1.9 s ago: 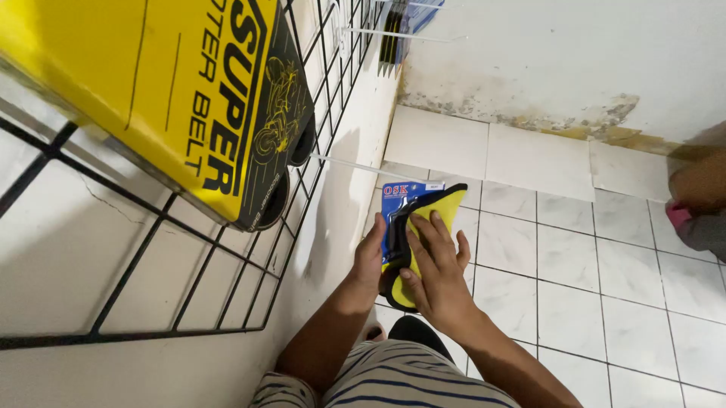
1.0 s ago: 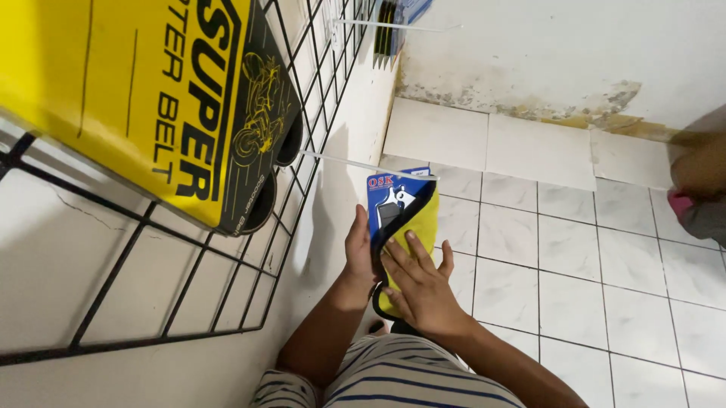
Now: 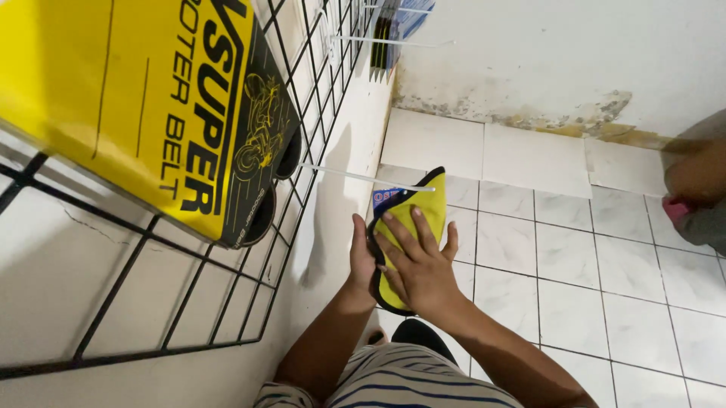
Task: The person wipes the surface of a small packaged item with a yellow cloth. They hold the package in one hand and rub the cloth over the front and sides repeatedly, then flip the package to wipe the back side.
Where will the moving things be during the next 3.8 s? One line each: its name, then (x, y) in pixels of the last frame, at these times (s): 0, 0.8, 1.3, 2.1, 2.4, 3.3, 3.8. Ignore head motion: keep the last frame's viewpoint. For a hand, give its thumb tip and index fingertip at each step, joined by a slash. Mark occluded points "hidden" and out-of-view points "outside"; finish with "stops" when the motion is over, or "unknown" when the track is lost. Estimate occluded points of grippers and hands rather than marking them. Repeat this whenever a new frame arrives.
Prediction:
blue brake pad package: (395, 215) (386, 209) hidden hidden (399, 226) (404, 236) (402, 236)
yellow and gray cloth: (410, 240) (402, 249) (422, 243) (422, 240) (419, 240) (433, 246) (428, 243)
left hand: (352, 213)/(399, 203) (328, 210)/(380, 201) (359, 220)/(414, 211) (364, 226)/(413, 216) (356, 220)/(400, 209) (379, 227)/(417, 217) (375, 222)/(413, 209)
right hand: (381, 263)/(374, 232) (386, 282)/(373, 253) (382, 255)/(381, 217) (390, 253)/(381, 218) (399, 246)/(398, 211) (423, 238)/(421, 199) (419, 237)/(420, 203)

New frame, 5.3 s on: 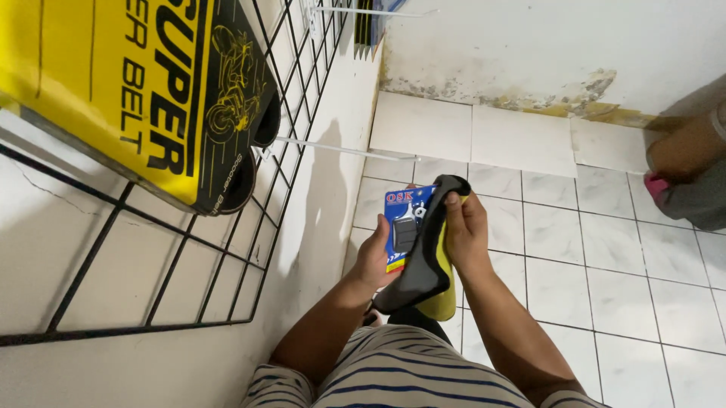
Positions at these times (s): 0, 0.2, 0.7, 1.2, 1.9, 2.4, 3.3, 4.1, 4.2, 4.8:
blue brake pad package: (410, 227) (405, 219) (404, 217) (406, 218) (399, 214) (412, 216) (390, 202) stops
yellow and gray cloth: (431, 249) (423, 248) (428, 245) (429, 243) (425, 255) (438, 235) (430, 249) (431, 250) (429, 247) (412, 252)
left hand: (377, 220)/(415, 213) (366, 204)/(407, 195) (367, 191)/(409, 194) (364, 192)/(411, 186) (363, 200)/(397, 176) (374, 203)/(411, 199) (351, 199)/(380, 182) (349, 199)/(379, 183) (350, 197)/(381, 180) (348, 193)/(390, 179)
right hand: (447, 192)/(433, 201) (439, 208)/(429, 202) (442, 211)/(434, 195) (444, 206)/(432, 207) (437, 227)/(432, 208) (443, 204)/(440, 200) (425, 232)/(429, 223) (420, 211)/(423, 198) (421, 211)/(421, 196) (409, 230)/(396, 218)

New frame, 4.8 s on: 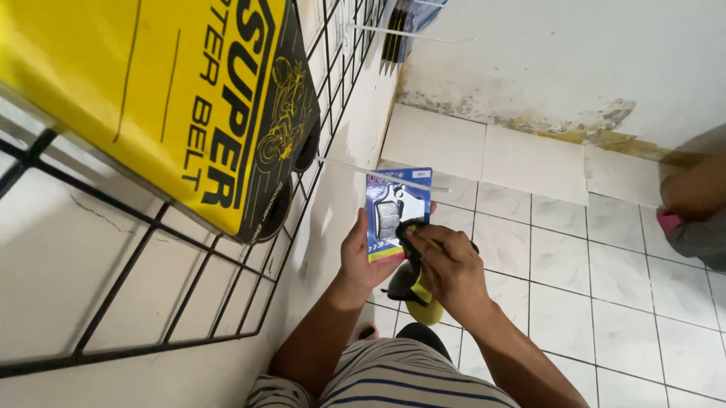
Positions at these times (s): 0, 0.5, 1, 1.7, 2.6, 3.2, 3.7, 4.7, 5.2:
blue brake pad package: (398, 213) (408, 219) (410, 222) (412, 224) (410, 226) (401, 215) (399, 219) (403, 221) (408, 227)
yellow and gray cloth: (420, 270) (433, 260) (433, 269) (431, 260) (419, 271) (411, 279) (408, 281) (411, 285) (423, 284)
left hand: (359, 204)/(403, 194) (375, 225)/(414, 207) (373, 222)/(414, 207) (381, 233)/(422, 216) (384, 239)/(419, 219) (368, 222)/(405, 190) (367, 227)/(409, 198) (370, 231)/(414, 200) (378, 241)/(414, 223)
right hand: (418, 248)/(405, 234) (441, 239)/(429, 221) (434, 237)/(415, 220) (416, 249)/(421, 219) (419, 253)/(422, 223) (414, 275)/(408, 246) (416, 273)/(408, 242) (421, 277)/(412, 245) (421, 256)/(421, 226)

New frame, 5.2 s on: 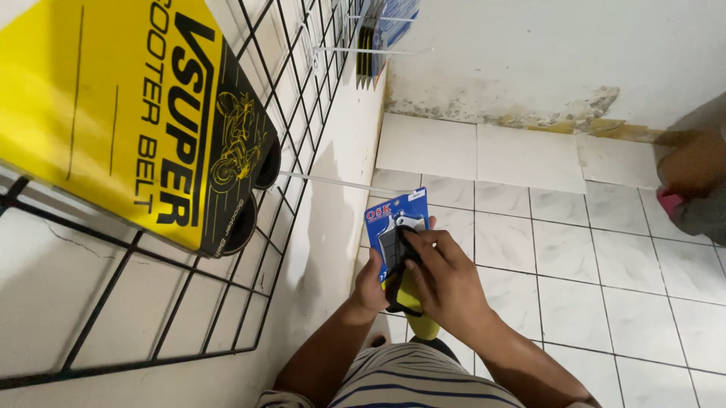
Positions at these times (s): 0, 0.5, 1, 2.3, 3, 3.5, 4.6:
blue brake pad package: (398, 235) (399, 240) (402, 241) (407, 246) (416, 248) stops
yellow and gray cloth: (411, 286) (411, 288) (410, 289) (414, 288) (425, 278) (428, 287) (426, 284)
left hand: (371, 252)/(404, 230) (371, 259)/(415, 221) (382, 265)/(409, 240) (393, 271)/(424, 232) (392, 271)/(420, 243) (395, 269)/(427, 247) (395, 269)/(427, 244)
right hand: (406, 260)/(403, 231) (413, 261)/(405, 240) (418, 264)/(409, 240) (426, 269)/(412, 247) (432, 244)/(419, 228) (429, 247)/(420, 242) (426, 247)/(424, 235)

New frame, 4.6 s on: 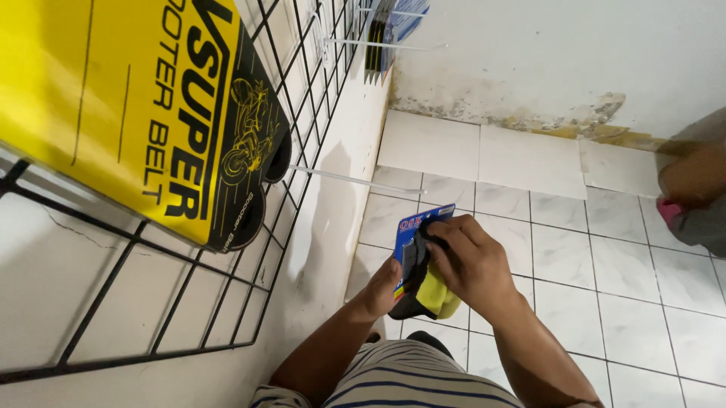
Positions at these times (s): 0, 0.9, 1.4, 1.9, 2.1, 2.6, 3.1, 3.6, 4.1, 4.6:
blue brake pad package: (419, 247) (415, 247) (412, 244) (410, 246) (412, 247) (408, 248) (403, 246) (401, 245) (390, 233) (404, 237)
yellow and gray cloth: (429, 281) (424, 280) (421, 292) (417, 293) (412, 294) (411, 291) (411, 294) (409, 296) (398, 298) (406, 292)
left hand: (396, 264)/(430, 240) (391, 264)/(419, 248) (384, 263)/(418, 245) (377, 260)/(414, 246) (380, 261)/(418, 246) (387, 270)/(425, 236) (385, 275)/(420, 231) (389, 275)/(400, 222) (363, 252)/(398, 212) (374, 248)/(420, 221)
right hand: (430, 244)/(429, 231) (420, 248)/(415, 241) (422, 261)/(420, 249) (425, 268)/(417, 247) (422, 268)/(410, 247) (425, 275)/(412, 252) (422, 274)/(415, 252) (421, 278)/(414, 256) (412, 284)/(403, 261) (419, 276)/(412, 249)

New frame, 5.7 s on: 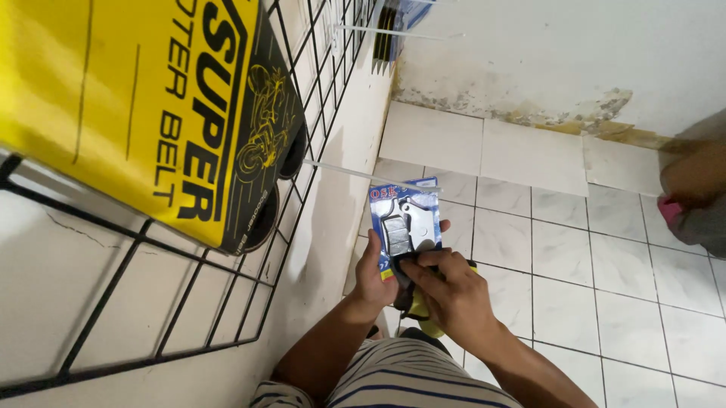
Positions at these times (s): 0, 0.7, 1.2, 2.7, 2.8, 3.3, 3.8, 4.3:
blue brake pad package: (406, 226) (407, 223) (411, 225) (391, 215) stops
yellow and gray cloth: (420, 295) (422, 290) (417, 289) (419, 280) (417, 280) (411, 285) stops
left hand: (372, 232)/(416, 203) (374, 230)/(417, 200) (376, 230)/(423, 205) (357, 227)/(389, 188) (355, 234)/(385, 189) (364, 247)/(390, 203) (357, 225)/(391, 186) (357, 225)/(388, 187)
right hand: (420, 284)/(404, 264) (431, 273)/(421, 258) (419, 273)/(412, 261) (421, 261)/(414, 250) (418, 263)/(411, 249) (422, 267)/(416, 244) (422, 274)/(411, 251) (425, 276)/(413, 248)

